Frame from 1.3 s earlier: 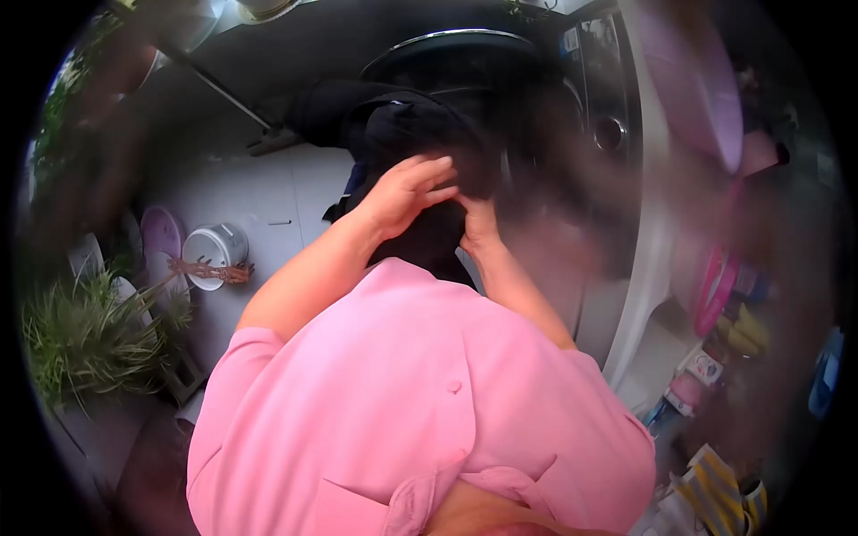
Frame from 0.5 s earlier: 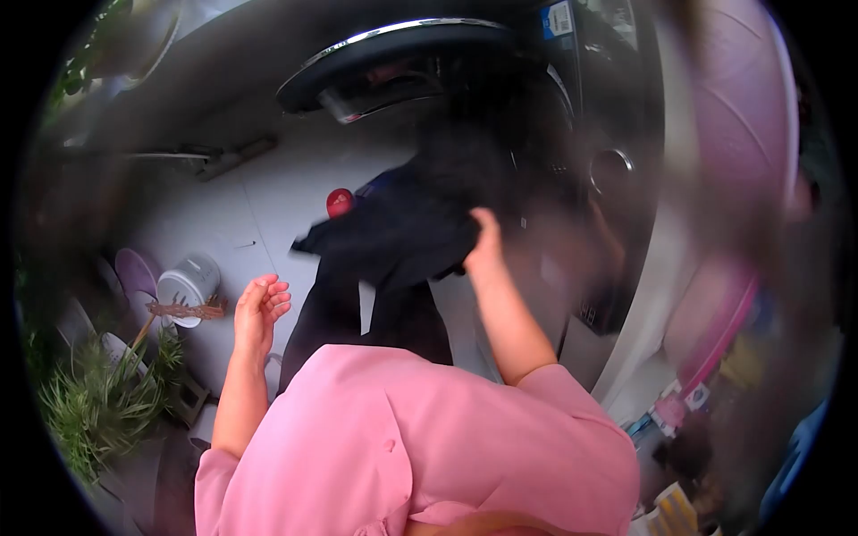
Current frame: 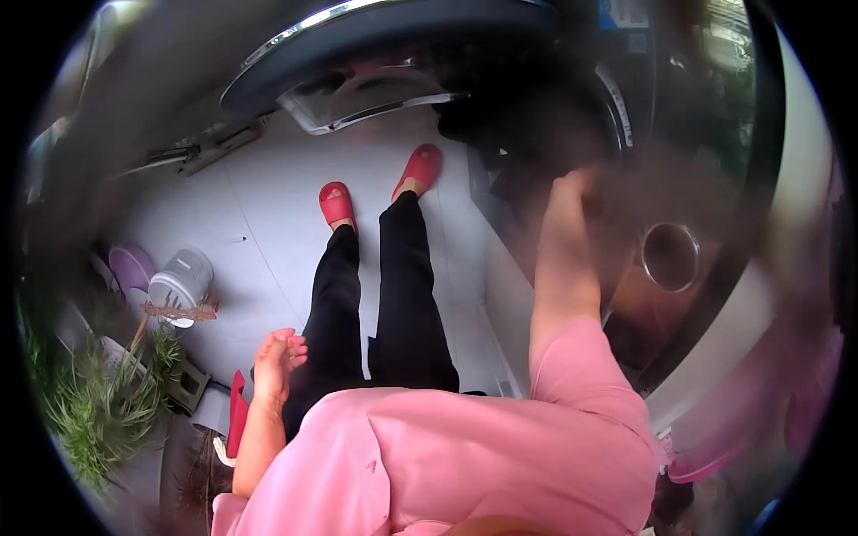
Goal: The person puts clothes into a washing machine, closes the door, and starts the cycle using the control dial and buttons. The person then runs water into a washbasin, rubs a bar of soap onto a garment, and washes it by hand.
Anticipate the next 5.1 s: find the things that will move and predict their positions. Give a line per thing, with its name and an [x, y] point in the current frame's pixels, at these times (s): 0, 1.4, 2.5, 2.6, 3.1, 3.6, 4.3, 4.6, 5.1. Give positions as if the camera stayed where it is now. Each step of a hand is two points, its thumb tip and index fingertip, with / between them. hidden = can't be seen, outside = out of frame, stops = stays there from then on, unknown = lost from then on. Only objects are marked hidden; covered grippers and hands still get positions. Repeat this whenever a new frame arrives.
black garment: [516, 134] [535, 110] [558, 112] hidden hidden hidden hidden hidden hidden
round washing machine door: [382, 56] [382, 56] [382, 56] [382, 56] [382, 56] [382, 56] [382, 56] [369, 58] [417, 82]
left hand: [283, 335]/[292, 333] [310, 342]/[319, 342] [324, 332]/[333, 334] [324, 330]/[333, 332] [316, 336]/[325, 338] [302, 330]/[308, 329] [305, 90]/[271, 29] [330, 90]/[264, 31] [350, 190]/[294, 104]
right hand: [598, 166]/[589, 183] [564, 155]/[573, 151] [538, 137]/[544, 130] [552, 131]/[558, 127] [535, 151]/[541, 139] [521, 167]/[532, 164] [497, 185]/[500, 174] [530, 139]/[535, 131] [473, 181]/[490, 168]

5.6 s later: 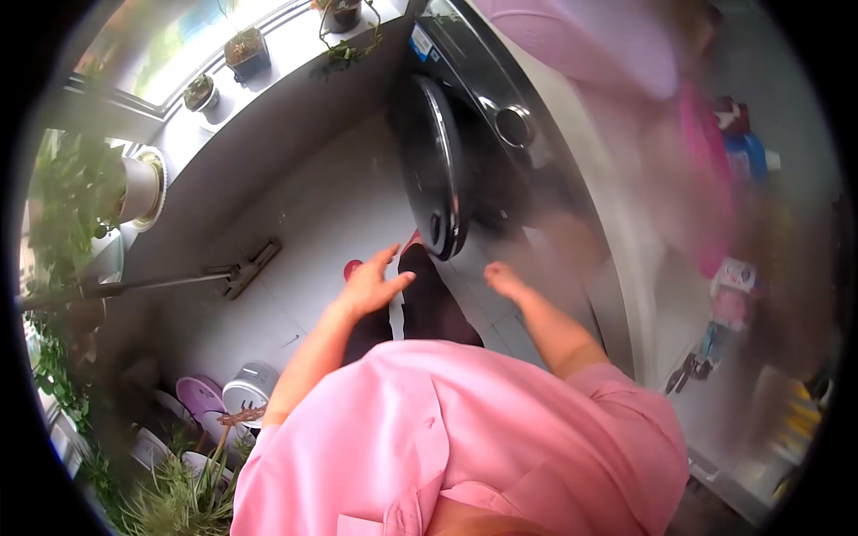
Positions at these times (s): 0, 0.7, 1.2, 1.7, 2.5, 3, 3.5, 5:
round washing machine door: [432, 161] [452, 155] stops
left hand: [407, 277]/[394, 248] [302, 335]/[292, 321] [286, 324]/[288, 323] [290, 291]/[293, 291] [273, 334]/[276, 338] [267, 351]/[271, 354] [269, 357]/[273, 358] [346, 259]/[340, 262]
right hand: [486, 271]/[485, 272] [575, 267]/[586, 259] [580, 260]/[582, 268] [581, 255]/[583, 265] [587, 255]/[586, 268] [576, 253]/[581, 263] [494, 308]/[497, 308] [521, 356]/[516, 355]

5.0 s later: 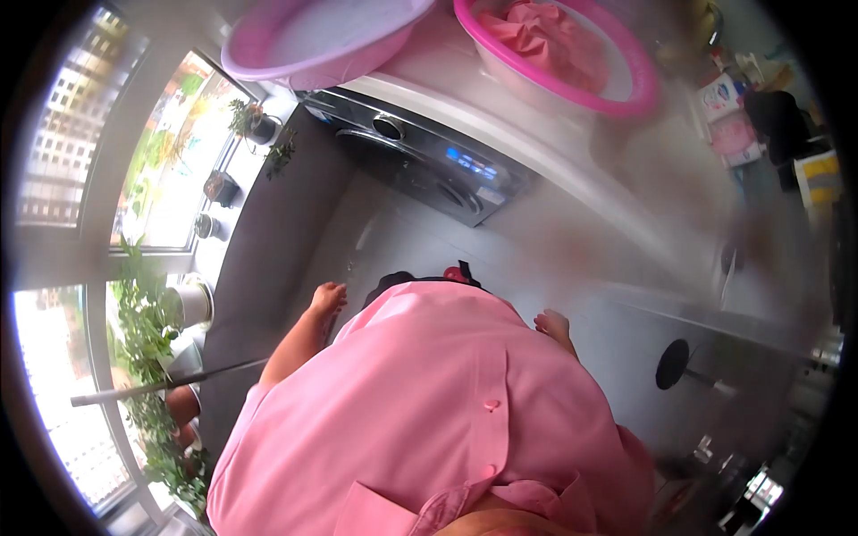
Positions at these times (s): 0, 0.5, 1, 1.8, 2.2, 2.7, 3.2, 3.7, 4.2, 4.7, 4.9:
left hand: [345, 288]/[344, 293] [363, 183]/[340, 159] [396, 153]/[370, 127] [394, 153]/[369, 124] [412, 169]/[409, 163] [422, 168]/[418, 158] [384, 120]/[393, 136] [379, 115]/[392, 135] [380, 115]/[388, 131] stops
right hand: [545, 310]/[544, 311] [485, 335]/[484, 337] [459, 386]/[458, 385] [470, 398]/[471, 397] [462, 401]/[461, 400] [461, 405]/[461, 403] [463, 402]/[465, 401] stops

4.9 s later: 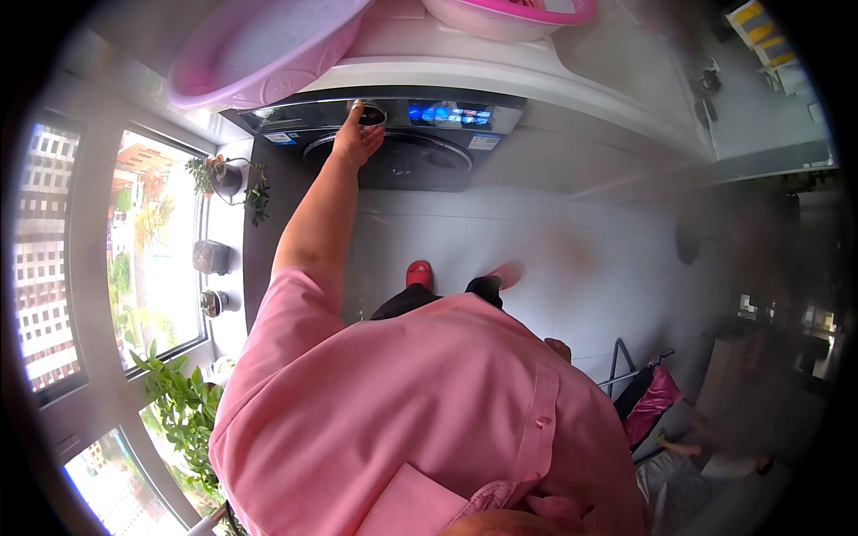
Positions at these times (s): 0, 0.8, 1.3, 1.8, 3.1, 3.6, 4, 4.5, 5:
left hand: [357, 103]/[365, 123] [364, 104]/[367, 121] [366, 104]/[367, 121] [372, 105]/[366, 118] [386, 114]/[347, 119] [382, 108]/[349, 119] [377, 105]/[353, 123] [401, 179]/[379, 170] [322, 301]/[317, 299]
right hand: [546, 341]/[544, 341] [544, 339]/[543, 338] [542, 341]/[542, 340] [542, 342]/[542, 341] [546, 340]/[543, 339] [545, 339]/[543, 339] [547, 338]/[545, 337] [537, 335]/[540, 326] [439, 160]/[437, 168]

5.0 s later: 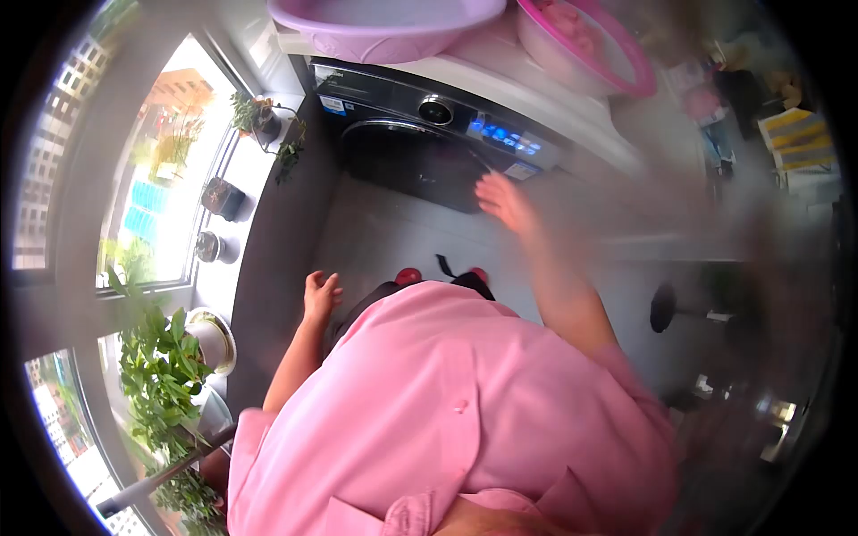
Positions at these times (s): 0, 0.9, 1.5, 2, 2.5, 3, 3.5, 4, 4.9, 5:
left hand: [334, 276]/[324, 274] [355, 363]/[346, 370] [402, 385]/[398, 394] [377, 380]/[371, 386] [366, 391]/[360, 399] [369, 392]/[363, 400] [368, 387]/[361, 395] [368, 387]/[362, 396] [353, 378]/[346, 384] [343, 372]/[338, 377]
right hand: [495, 173]/[485, 180] [449, 102]/[426, 124] [443, 102]/[425, 125] [443, 104]/[424, 122] [442, 101]/[426, 122] [441, 102]/[426, 124] [446, 104]/[425, 121] [446, 105]/[425, 120] [537, 174]/[544, 172] [542, 172]/[550, 163]

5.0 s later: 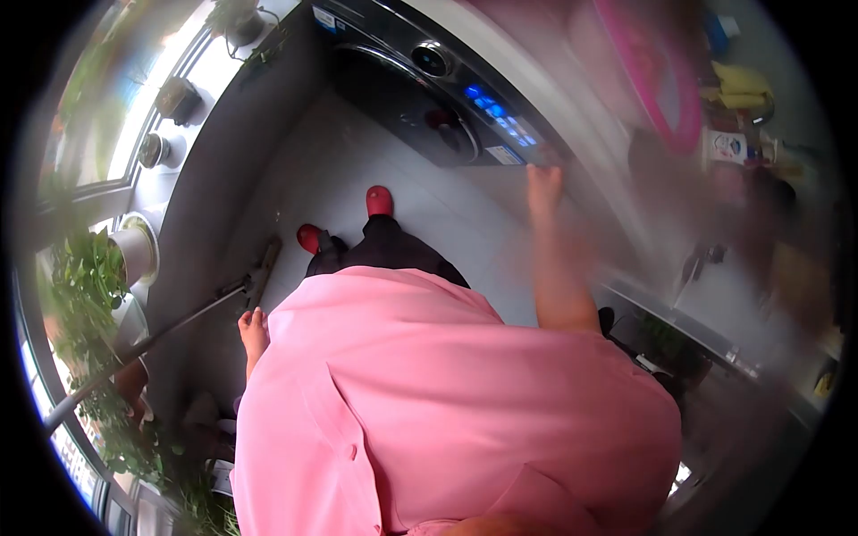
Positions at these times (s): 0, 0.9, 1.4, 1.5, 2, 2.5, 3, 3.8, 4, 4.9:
white basin with bright pink rim: [637, 74] [637, 74] [637, 74] [637, 74] [637, 74] [637, 74] [637, 74] [655, 65] [597, 43] [716, 101]
coral pink garment: [635, 43] [635, 43] [635, 43] [635, 43] [635, 43] [635, 43] [635, 43] [646, 65] [591, 39] [682, 64]
left hand: [255, 308]/[251, 310] [256, 300]/[246, 302] [255, 298]/[244, 301] [254, 296]/[244, 299] [257, 284]/[247, 287] [281, 252]/[268, 250] [326, 139]/[321, 122] [663, 94]/[663, 82] [585, 61]/[598, 57] [733, 61]/[727, 60]
right hand: [528, 169]/[541, 162] [534, 157]/[543, 159] [531, 157]/[545, 161] [534, 158]/[549, 162] [533, 159]/[547, 163] [529, 169]/[551, 167] [593, 213]/[589, 213] [719, 128]/[718, 121] [716, 123]/[722, 118] [720, 131]/[725, 123]

